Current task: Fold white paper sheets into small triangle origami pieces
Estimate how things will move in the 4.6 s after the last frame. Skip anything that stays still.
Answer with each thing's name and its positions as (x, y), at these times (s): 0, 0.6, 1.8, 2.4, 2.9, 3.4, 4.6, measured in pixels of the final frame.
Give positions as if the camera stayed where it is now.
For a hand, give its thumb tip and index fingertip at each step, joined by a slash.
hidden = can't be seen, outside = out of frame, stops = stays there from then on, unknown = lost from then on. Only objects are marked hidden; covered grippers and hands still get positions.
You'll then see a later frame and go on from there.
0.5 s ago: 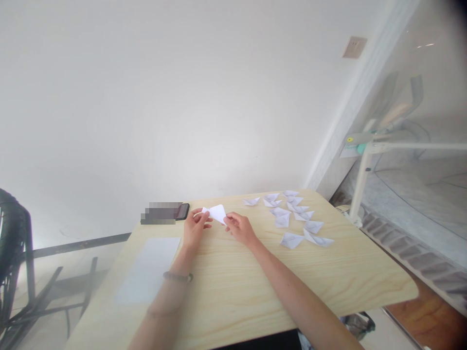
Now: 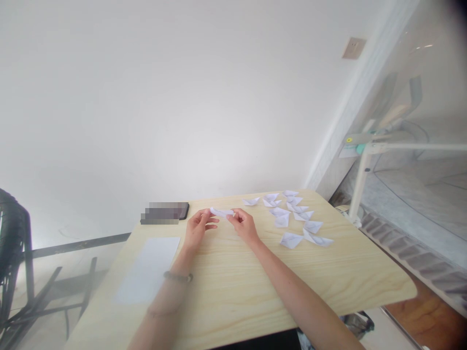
left hand: (210, 213)/(213, 212) (220, 221)/(220, 217) (214, 219)/(209, 210) (215, 217)/(214, 216) (218, 219)/(218, 217) stops

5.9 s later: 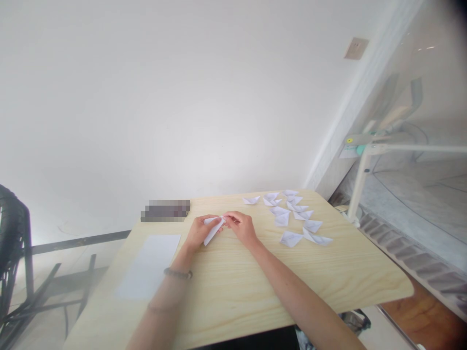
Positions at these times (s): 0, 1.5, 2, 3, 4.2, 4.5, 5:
folded white paper: (215, 228) (217, 228) (217, 228) (222, 213) stops
right hand: (228, 218)/(223, 217) (226, 221)/(226, 226) (226, 220)/(227, 227) (236, 211)/(234, 217) (227, 221)/(225, 216) (226, 225)/(222, 224) (226, 222)/(224, 225)

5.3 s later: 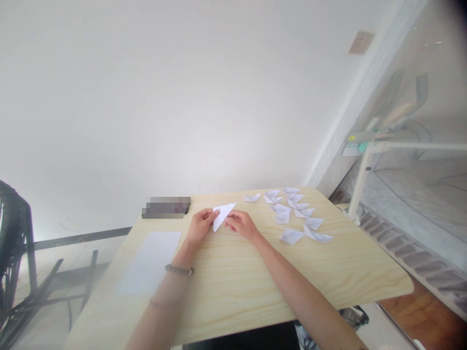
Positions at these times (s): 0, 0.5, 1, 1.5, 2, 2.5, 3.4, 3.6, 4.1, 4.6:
folded white paper: (223, 214) (222, 215) (227, 218) (228, 223) (224, 228) (223, 223) (223, 224) (224, 222) (223, 220) (223, 224)
left hand: (218, 214)/(219, 216) (218, 214)/(220, 217) (223, 219)/(225, 220) (222, 217)/(227, 219) (223, 217)/(225, 227) (221, 216)/(225, 219) (220, 215)/(224, 217) (221, 216)/(225, 217) (222, 220)/(223, 214) (226, 226)/(225, 218)
right hand: (227, 220)/(225, 221) (227, 221)/(225, 222) (228, 219)/(229, 224) (228, 223)/(229, 226) (226, 223)/(227, 224) (236, 211)/(230, 215) (229, 214)/(229, 220) (231, 212)/(232, 218) (232, 211)/(233, 220) (231, 217)/(235, 222)

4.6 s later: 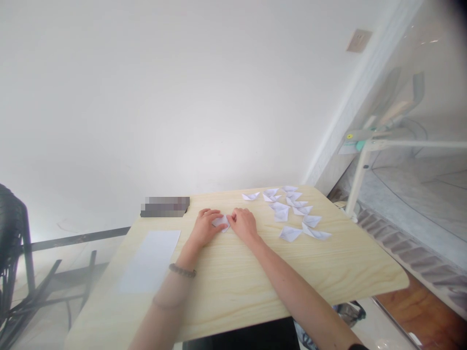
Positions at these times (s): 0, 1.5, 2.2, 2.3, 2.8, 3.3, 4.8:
folded white paper: (222, 223) (223, 218) (222, 216) (222, 216) (223, 214) stops
right hand: (230, 215)/(234, 220) (228, 217)/(226, 213) (228, 217)/(227, 211) (229, 217)/(227, 211) (230, 216)/(229, 213) (231, 215)/(231, 216) (234, 215)/(233, 218)

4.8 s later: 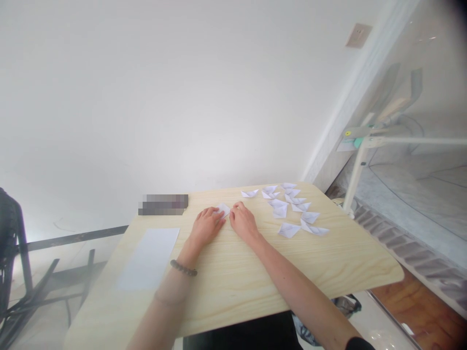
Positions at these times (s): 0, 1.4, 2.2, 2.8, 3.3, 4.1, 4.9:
left hand: (224, 221)/(226, 214) (223, 216)/(224, 215) (218, 216)/(221, 209) (221, 215)/(224, 211) (222, 215)/(223, 210) (219, 211)/(219, 213) (222, 213)/(216, 214)

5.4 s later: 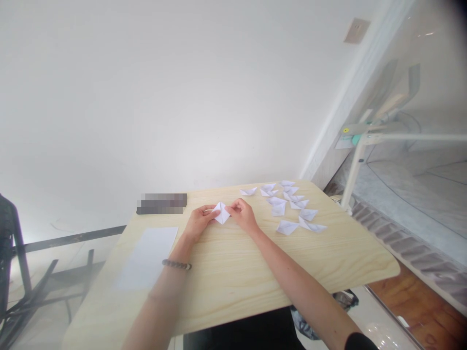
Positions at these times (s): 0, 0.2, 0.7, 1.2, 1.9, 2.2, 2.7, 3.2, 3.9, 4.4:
right hand: (228, 209)/(232, 209) (226, 211)/(227, 207) (228, 207)/(231, 219) (224, 212)/(230, 223) (229, 207)/(234, 218) (230, 206)/(234, 217) (225, 211)/(227, 222) (224, 215)/(228, 226) (230, 207)/(230, 218) (228, 208)/(230, 220)

